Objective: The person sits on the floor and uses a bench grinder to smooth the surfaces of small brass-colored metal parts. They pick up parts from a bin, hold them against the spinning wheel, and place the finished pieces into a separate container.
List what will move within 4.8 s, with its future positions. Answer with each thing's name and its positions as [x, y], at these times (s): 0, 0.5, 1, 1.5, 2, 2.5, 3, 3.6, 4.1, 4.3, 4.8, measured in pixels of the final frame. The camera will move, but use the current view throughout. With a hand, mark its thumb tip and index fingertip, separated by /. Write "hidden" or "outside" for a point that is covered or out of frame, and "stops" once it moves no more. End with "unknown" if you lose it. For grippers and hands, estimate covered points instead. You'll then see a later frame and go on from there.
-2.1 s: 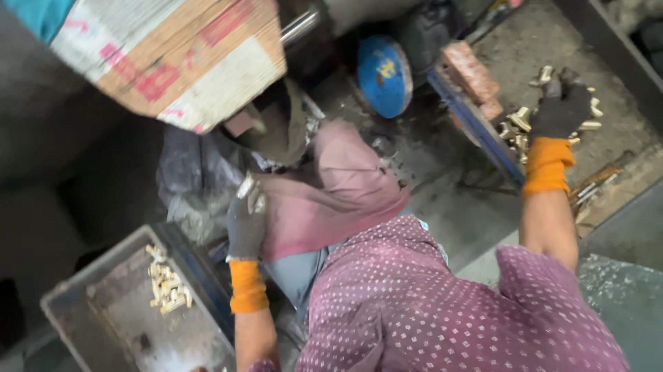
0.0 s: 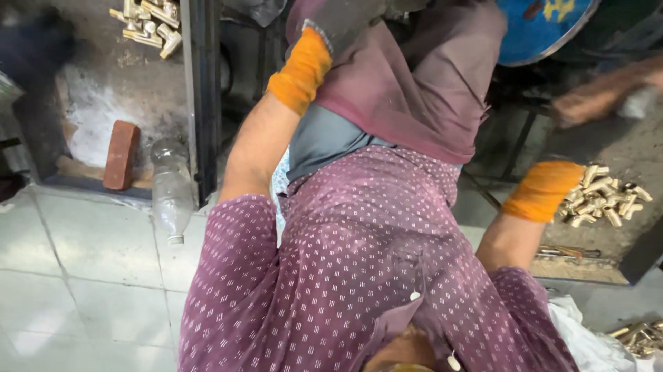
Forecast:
worn reddish polishing compound bar: [606, 93] [504, 45] [422, 7] [577, 15] outside outside outside outside outside stops

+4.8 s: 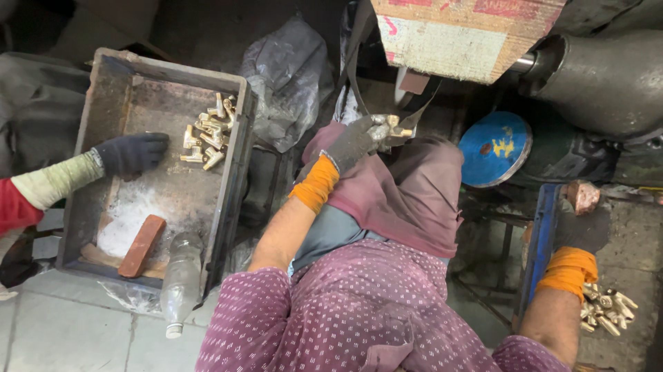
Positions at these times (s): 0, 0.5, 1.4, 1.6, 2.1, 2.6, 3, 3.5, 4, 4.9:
brass tap fitting: [398, 128] [401, 131] [400, 131] [403, 129] [405, 132] [402, 125] [399, 114] stops
worn reddish polishing compound bar: [583, 197] [579, 196] [579, 215] stops
left hand: [384, 131]/[392, 121] [390, 135]/[399, 131] [388, 131]/[400, 124] [389, 133]/[397, 125] [392, 134]/[401, 123] [390, 126]/[397, 117] [390, 114]/[393, 103] [388, 108]/[392, 112] [390, 108]/[393, 103] [390, 102]/[393, 118]
right hand: [560, 197]/[589, 205] [553, 188]/[580, 206] [493, 169]/[501, 159] [429, 156]/[435, 139] [413, 146]/[419, 135] [412, 137]/[416, 123] [409, 119]/[412, 110] [405, 119]/[406, 118] [407, 118]/[410, 112] [402, 119]/[398, 117]

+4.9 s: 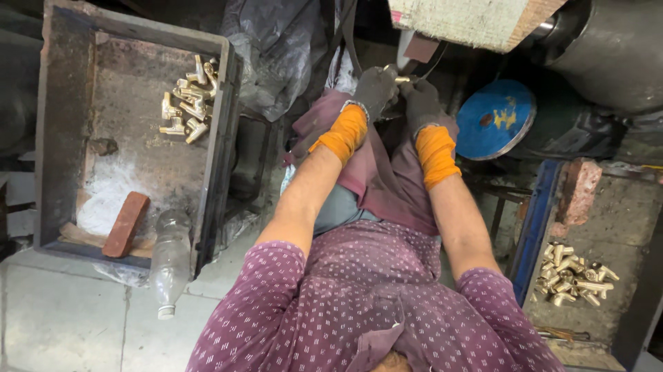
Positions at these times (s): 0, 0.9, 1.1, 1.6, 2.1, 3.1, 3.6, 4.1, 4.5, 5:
brass tap fitting: [400, 77] [405, 75] [404, 75] [400, 80] [401, 79] [397, 79] [405, 76] [403, 82] [401, 82] [419, 92]
left hand: [394, 65]/[396, 84] [396, 71]/[402, 54] [396, 70]/[401, 55] [398, 69]/[401, 75] [393, 65]/[396, 76] [392, 64]/[394, 78] [394, 73]/[401, 55] [393, 68]/[396, 75] [392, 67]/[395, 82] [405, 85]/[410, 83]
right hand: [405, 85]/[401, 82] [410, 88]/[421, 74] [409, 87]/[419, 74] [408, 86]/[412, 81] [406, 85]/[410, 80] [406, 82]/[410, 81] [415, 91]/[425, 74] [412, 86]/[417, 81] [412, 83]/[416, 80] [432, 97]/[427, 92]

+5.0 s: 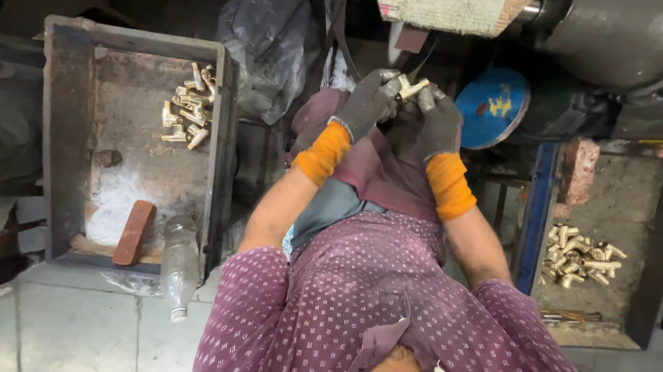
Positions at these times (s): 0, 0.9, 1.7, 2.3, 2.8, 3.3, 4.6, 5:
brass tap fitting: [411, 88] [418, 114] [411, 87] [397, 79] [399, 75] [390, 81] [391, 80] [394, 77]
left hand: [397, 83]/[401, 80] [373, 114]/[379, 95] [393, 84]/[395, 76] [381, 75]/[383, 76] [382, 72]/[382, 69] [379, 73]/[378, 77] stops
right hand: [424, 92]/[418, 88] [430, 128]/[421, 105] [412, 95]/[420, 78] [402, 84]/[401, 82] [400, 83]/[408, 67] [405, 78]/[408, 78] [396, 80]/[396, 80] [393, 83]/[405, 65]

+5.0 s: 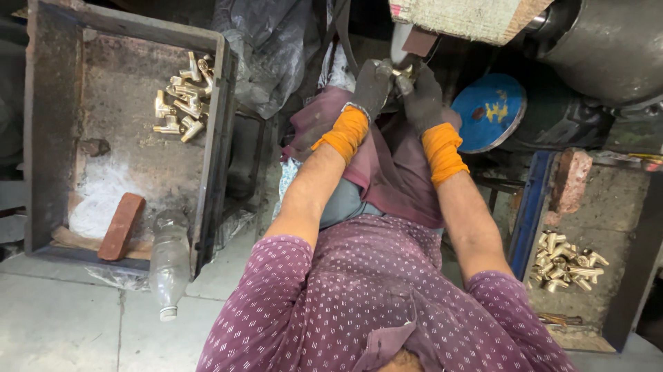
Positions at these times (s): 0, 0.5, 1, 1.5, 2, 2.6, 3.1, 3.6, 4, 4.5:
brass tap fitting: [402, 72] [395, 74] [416, 91] [428, 89] [420, 66] [414, 74] [404, 77] [399, 75] [401, 72] [424, 121]
left hand: [387, 65]/[386, 68] [386, 67]/[386, 74] [393, 79]/[397, 82] [401, 92]/[401, 79] [388, 70]/[385, 61] [380, 68]/[382, 68] [374, 67]/[376, 71] [373, 66]/[374, 70] [380, 59]/[379, 68] [390, 121]/[396, 100]
right hand: [401, 79]/[414, 61] [401, 76]/[410, 70] [415, 105]/[426, 84] [417, 105]/[430, 80] [407, 79]/[412, 61] [404, 86]/[407, 82] [401, 82]/[402, 85] [402, 80]/[397, 86] [402, 76]/[394, 82] [411, 142]/[410, 122]

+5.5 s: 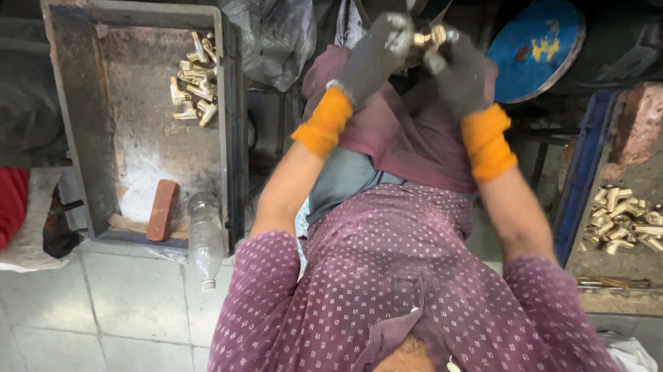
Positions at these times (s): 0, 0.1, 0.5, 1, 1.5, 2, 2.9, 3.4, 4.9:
brass tap fitting: [430, 37] [428, 21] [423, 19] [404, 30] hidden hidden [215, 143] stops
worn reddish polishing compound bar: [639, 124] [639, 124] [639, 124] hidden hidden hidden [642, 107] [617, 84] hidden
left hand: [403, 44]/[405, 31] [405, 24]/[405, 19] [404, 19]/[404, 14] [399, 37]/[398, 28] [226, 105]/[215, 95] [192, 107]/[188, 102] [382, 67]/[383, 52] [385, 70]/[386, 55] [370, 57]/[369, 45]
right hand: [428, 57]/[441, 33] [428, 36]/[440, 12] [429, 33]/[438, 21] [426, 40]/[429, 33] [434, 92]/[436, 77] [436, 94]/[441, 80] [611, 101]/[637, 96] [596, 97]/[628, 86] [630, 187]/[636, 188]

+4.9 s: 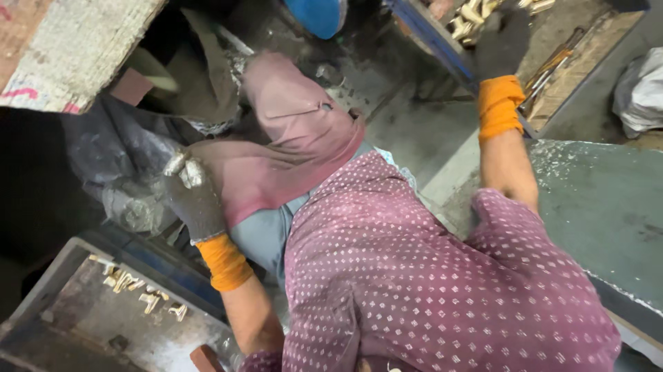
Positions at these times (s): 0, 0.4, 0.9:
brass tap fitting: hidden [310, 84] [264, 118]
left hand: [192, 162]/[185, 155] [254, 134]/[240, 113] [268, 133]/[251, 111]
right hand: [492, 14]/[498, 10] [330, 67]/[322, 53] [271, 106]/[265, 92]

